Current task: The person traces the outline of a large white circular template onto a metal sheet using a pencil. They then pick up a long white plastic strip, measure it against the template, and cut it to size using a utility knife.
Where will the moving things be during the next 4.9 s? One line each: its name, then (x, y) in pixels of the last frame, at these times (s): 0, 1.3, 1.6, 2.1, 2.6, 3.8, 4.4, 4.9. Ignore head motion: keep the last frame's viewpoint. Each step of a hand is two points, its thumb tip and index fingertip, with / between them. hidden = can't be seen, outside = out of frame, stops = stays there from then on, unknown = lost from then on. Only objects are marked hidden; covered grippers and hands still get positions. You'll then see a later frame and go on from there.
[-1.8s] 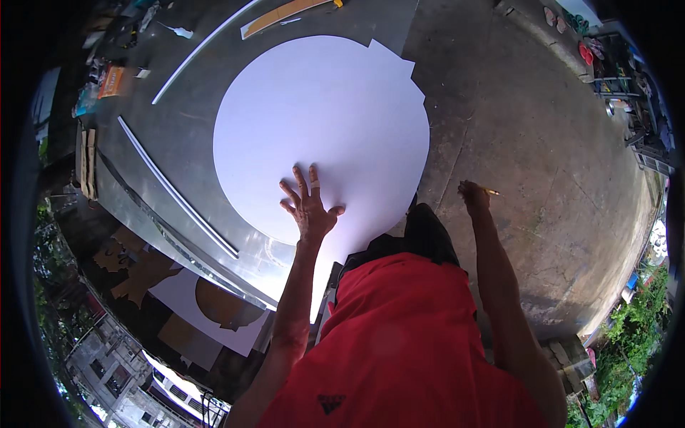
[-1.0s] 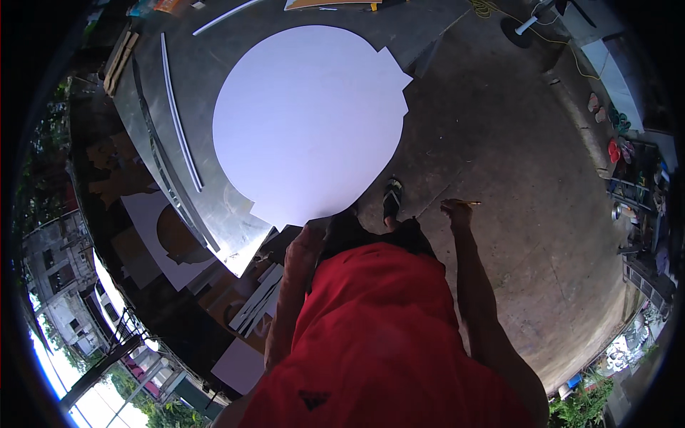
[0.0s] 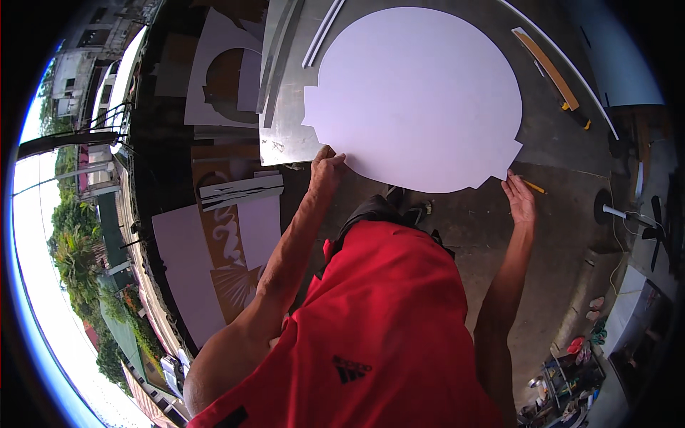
large white circular template with tabs: (415, 98) (435, 109) (428, 115) (434, 112) (433, 112) (434, 113) (433, 110) (390, 123)
yellow pencil: (530, 184) (508, 201) (509, 210) (512, 214) (511, 200) (511, 202) (520, 210) (521, 181)
left hand: (340, 154)/(340, 142) (351, 164)/(353, 172) (358, 169)/(359, 172) (331, 154)/(338, 158) (333, 154)/(335, 159) (331, 156)/(335, 159) (357, 168)/(363, 168) (285, 150)/(291, 151)
right hand: (518, 180)/(517, 177) (494, 190)/(495, 190) (496, 197)/(496, 195) (499, 199)/(499, 198) (497, 187)/(497, 187) (497, 187)/(496, 189) (507, 195)/(507, 194) (502, 179)/(504, 177)

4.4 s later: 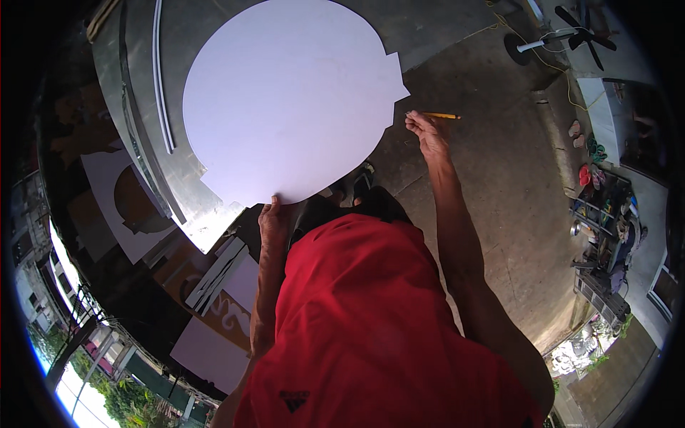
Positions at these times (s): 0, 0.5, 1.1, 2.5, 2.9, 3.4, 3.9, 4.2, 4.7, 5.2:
large white circular template with tabs: (289, 98) (268, 137) (273, 143) (292, 136) (293, 137) (289, 139) (266, 131) (278, 132) (280, 114) (278, 113)
yellow pencil: (437, 114) (415, 90) (366, 101) (366, 107) (366, 107) (390, 111) (441, 114) (457, 122) (466, 133) (427, 160)
left hand: (272, 196)/(279, 191) (211, 227)/(217, 222) (275, 214)/(274, 214) (272, 208)/(274, 213) (271, 208)/(273, 212) (271, 209)/(272, 212) (304, 202)/(302, 203) (359, 153)/(372, 145) (363, 121)/(363, 127) (287, 211)/(290, 214)
right hand: (414, 111)/(414, 110) (397, 103)/(397, 99) (361, 126)/(361, 122) (360, 130)/(358, 122) (360, 130)/(358, 122) (383, 130)/(381, 124) (430, 121)/(428, 118) (446, 122)/(442, 122) (451, 132)/(447, 131) (408, 161)/(407, 160)

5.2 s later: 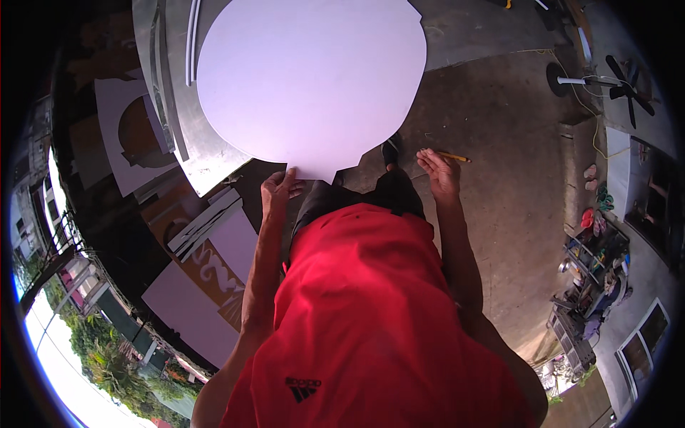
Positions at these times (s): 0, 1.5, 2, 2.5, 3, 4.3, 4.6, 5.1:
large white circular template with tabs: (310, 71) (320, 59) (315, 70) (314, 73) (314, 74) (338, 61) stops
yellow pencil: (448, 155) (424, 139) (424, 131) (424, 127) (424, 133) (463, 127) (466, 120) (468, 119)
left hand: (294, 171)/(297, 175) (324, 154)/(328, 154) (324, 152)/(329, 152) (326, 151)/(331, 151) (326, 150)/(331, 150) (393, 130)/(399, 133) stops
right hand: (430, 151)/(429, 150) (403, 132)/(405, 132) (399, 124)/(405, 124) (399, 122)/(405, 122) (397, 127)/(404, 126) (445, 108)/(452, 108) (451, 101)/(455, 102) (451, 99)/(457, 102)

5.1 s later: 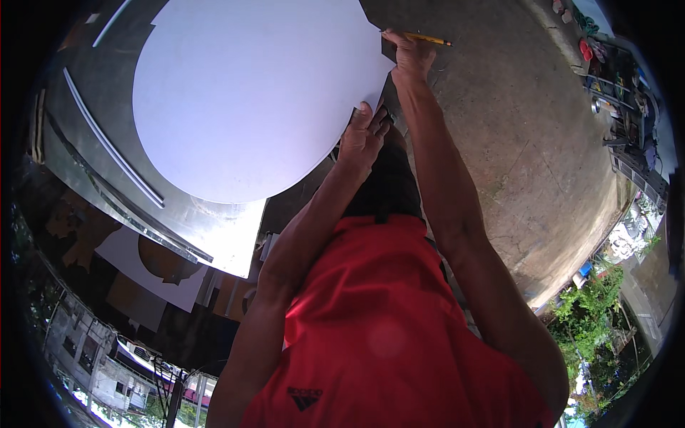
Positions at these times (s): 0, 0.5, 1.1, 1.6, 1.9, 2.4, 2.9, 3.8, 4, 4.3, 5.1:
large white circular template with tabs: (257, 82) (257, 83) (257, 84) (257, 87) (254, 89) (252, 101) (251, 104) (252, 105) (250, 102) (250, 87) (248, 60)
yellow pencil: (420, 36) (419, 39) (417, 50) (420, 54) (410, 43) (396, 46) (394, 44) (406, 56) (426, 86) (446, 85) (429, 58)
left hand: (364, 101)/(371, 96) (362, 100)/(370, 96) (361, 100)/(369, 95) (359, 99)/(366, 95) (349, 106)/(354, 100) (341, 117)/(344, 111) (341, 116)/(342, 111) (338, 115)/(341, 110) (336, 112)/(341, 107) (346, 84)/(355, 80) (307, 122)/(292, 70)
right hand: (388, 30)/(395, 28) (387, 33)/(393, 32) (385, 45)/(391, 42) (391, 48)/(394, 47) (383, 56)/(385, 51) (373, 63)/(376, 57) (371, 63)/(375, 55) (384, 76)/(387, 67) (406, 94)/(407, 87) (420, 84)/(420, 80) (400, 42)/(406, 42)

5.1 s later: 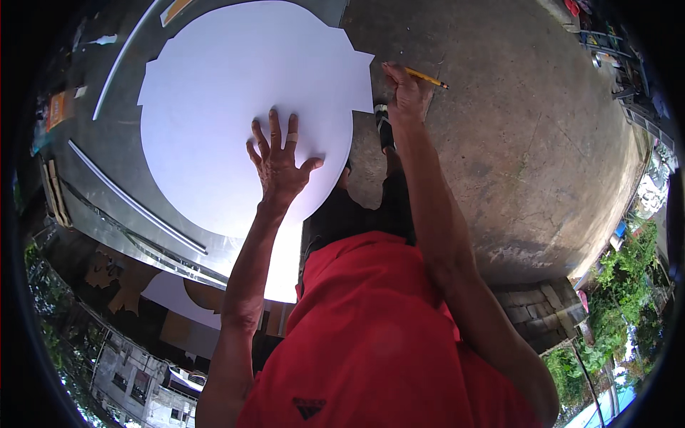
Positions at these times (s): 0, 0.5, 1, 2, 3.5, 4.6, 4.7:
yellow pencil: (421, 75) (411, 79) (412, 78) (410, 75) (411, 72) (410, 105) (410, 106)
right hand: (390, 65)/(395, 63) (384, 65)/(390, 64) (386, 64)/(391, 62) (382, 72)/(386, 68) (385, 71)/(394, 80) (384, 108)/(386, 105) (384, 110)/(386, 107)

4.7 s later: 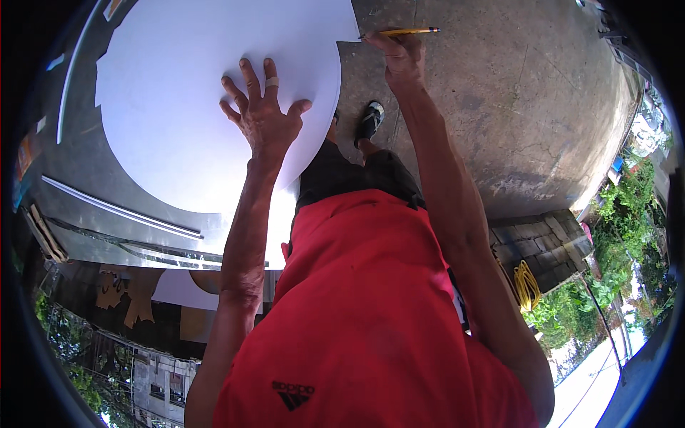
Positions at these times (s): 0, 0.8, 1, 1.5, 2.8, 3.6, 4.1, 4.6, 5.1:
large white circular template with tabs: (222, 70) (222, 70) (222, 70) (214, 81) (248, 85) (266, 65) (288, 67) (302, 68) (310, 60)
yellow pencil: (401, 31) (425, 61) (410, 52) (394, 26) outside outside outside outside outside
right hand: (373, 38)/(373, 36) (405, 61)/(401, 59) (393, 53)/(390, 52) (377, 34)/(371, 34) outside outside outside outside outside

